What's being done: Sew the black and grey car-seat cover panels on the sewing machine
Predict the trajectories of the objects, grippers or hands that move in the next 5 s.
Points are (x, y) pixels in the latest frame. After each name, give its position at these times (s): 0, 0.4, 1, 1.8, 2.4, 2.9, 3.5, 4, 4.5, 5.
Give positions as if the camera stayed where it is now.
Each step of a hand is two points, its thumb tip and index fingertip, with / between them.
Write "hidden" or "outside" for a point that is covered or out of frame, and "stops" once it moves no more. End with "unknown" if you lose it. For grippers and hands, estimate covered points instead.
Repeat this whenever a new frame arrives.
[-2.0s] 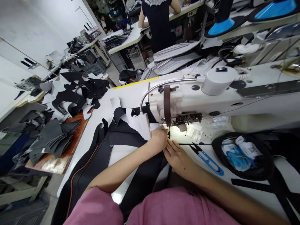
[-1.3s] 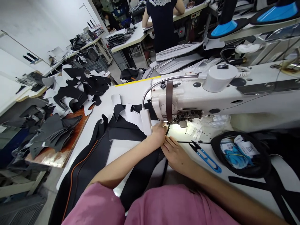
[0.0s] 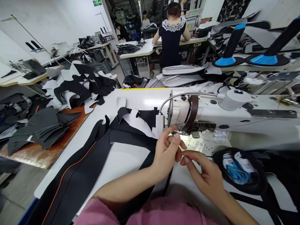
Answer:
blue thread snips: (214, 170) (214, 170) (214, 170) (214, 170) hidden hidden hidden (203, 163) (188, 148) (182, 145)
left hand: (179, 134)/(179, 129) (177, 135)/(175, 132) (185, 116)/(181, 124) (173, 170)/(166, 173) (158, 151)/(159, 145) (168, 132)/(168, 136) (175, 148)/(175, 151) (177, 148)/(178, 151) (172, 142)/(169, 145) (173, 141)/(171, 145)
right hand: (187, 160)/(182, 155) (194, 162)/(187, 157) (202, 159)/(194, 155) (211, 124)/(211, 108) (174, 140)/(174, 142) (178, 136)/(179, 133) (177, 141)/(178, 141) (198, 163)/(198, 160) (192, 155)/(189, 149) (186, 149)/(187, 148)

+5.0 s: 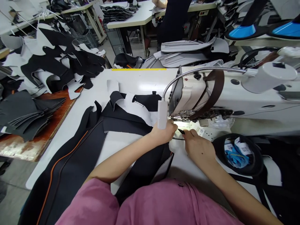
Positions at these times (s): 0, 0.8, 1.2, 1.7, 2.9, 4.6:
black and grey car-seat cover with orange piping: (112, 130) (114, 131) (114, 131) (114, 131) (114, 130) (120, 133)
blue thread snips: (183, 133) (204, 149) stops
left hand: (173, 129)/(171, 132) (169, 117)/(169, 118) (168, 117)/(170, 119) (169, 118)/(172, 117) (168, 117)/(172, 117) (165, 126)/(169, 125)
right hand: (187, 136)/(187, 135) (176, 127)/(175, 125) (175, 128)/(175, 127) (175, 128)/(175, 127) (176, 126)/(176, 125) (170, 138)/(166, 133)

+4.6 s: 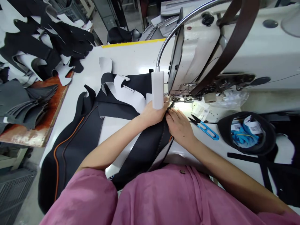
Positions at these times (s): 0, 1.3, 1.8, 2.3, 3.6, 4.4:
left hand: (164, 108)/(169, 107) (165, 104)/(171, 105) (165, 103)/(170, 105) (167, 106)/(167, 109) (166, 116)/(170, 114) (168, 113)/(170, 113)
right hand: (170, 120)/(165, 115) (170, 124)/(166, 121) (171, 124)/(166, 121) (172, 124)/(168, 123) (169, 131)/(162, 126) (169, 129)/(164, 123)

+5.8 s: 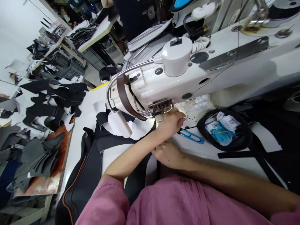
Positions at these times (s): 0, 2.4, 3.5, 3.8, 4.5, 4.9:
black and grey car-seat cover with orange piping: hidden (104, 149) (107, 147) (107, 146) (107, 143) (105, 146)
left hand: (184, 120)/(185, 120) (147, 128)/(149, 128) (152, 129)/(153, 130) (150, 131)/(152, 132) (154, 149)/(150, 132) (139, 149)/(145, 144)

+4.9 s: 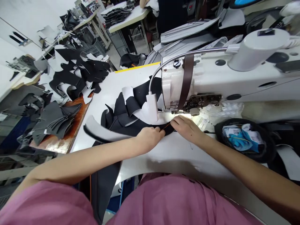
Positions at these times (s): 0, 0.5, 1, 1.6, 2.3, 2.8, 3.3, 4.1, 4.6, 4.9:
black and grey car-seat cover with orange piping: (123, 125) (128, 125) (129, 124) (125, 122) (124, 122) (127, 124) (127, 123) (127, 127) stops
left hand: (154, 137)/(159, 135) (170, 120)/(172, 117) (168, 120)/(168, 122) (166, 122)/(168, 122) (166, 121)/(168, 123) (166, 124)/(169, 123) (165, 124)/(170, 120) (167, 127)/(168, 125) (166, 121)/(166, 119) (166, 130)/(167, 127)
right hand: (176, 123)/(174, 126) (177, 129)/(173, 129) (176, 131)/(169, 129) (147, 140)/(149, 128) (157, 136)/(153, 132) (158, 141)/(154, 139) (158, 141)/(152, 140) (161, 144)/(159, 142) (162, 145)/(159, 138) (162, 145)/(159, 142)

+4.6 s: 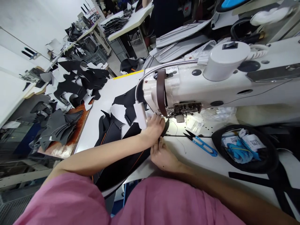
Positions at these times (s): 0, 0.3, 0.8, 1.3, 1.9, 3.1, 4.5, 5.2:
black and grey car-seat cover with orange piping: (123, 134) (121, 134) (123, 133) (124, 133) (126, 129) (127, 125) (130, 125) (131, 122)
left hand: (159, 126)/(160, 124) (160, 136)/(162, 131) (162, 135)/(167, 127) (160, 129)/(165, 125) (161, 134)/(165, 128) (161, 134)/(165, 129) (164, 130)/(165, 131) (163, 127)/(164, 129)
right hand: (157, 150)/(154, 143) (157, 150)/(154, 146) (156, 152)/(154, 149) (158, 148)/(156, 146) (166, 144)/(163, 136) (169, 139)/(165, 134) (157, 154)/(163, 134) (161, 145)/(163, 133)

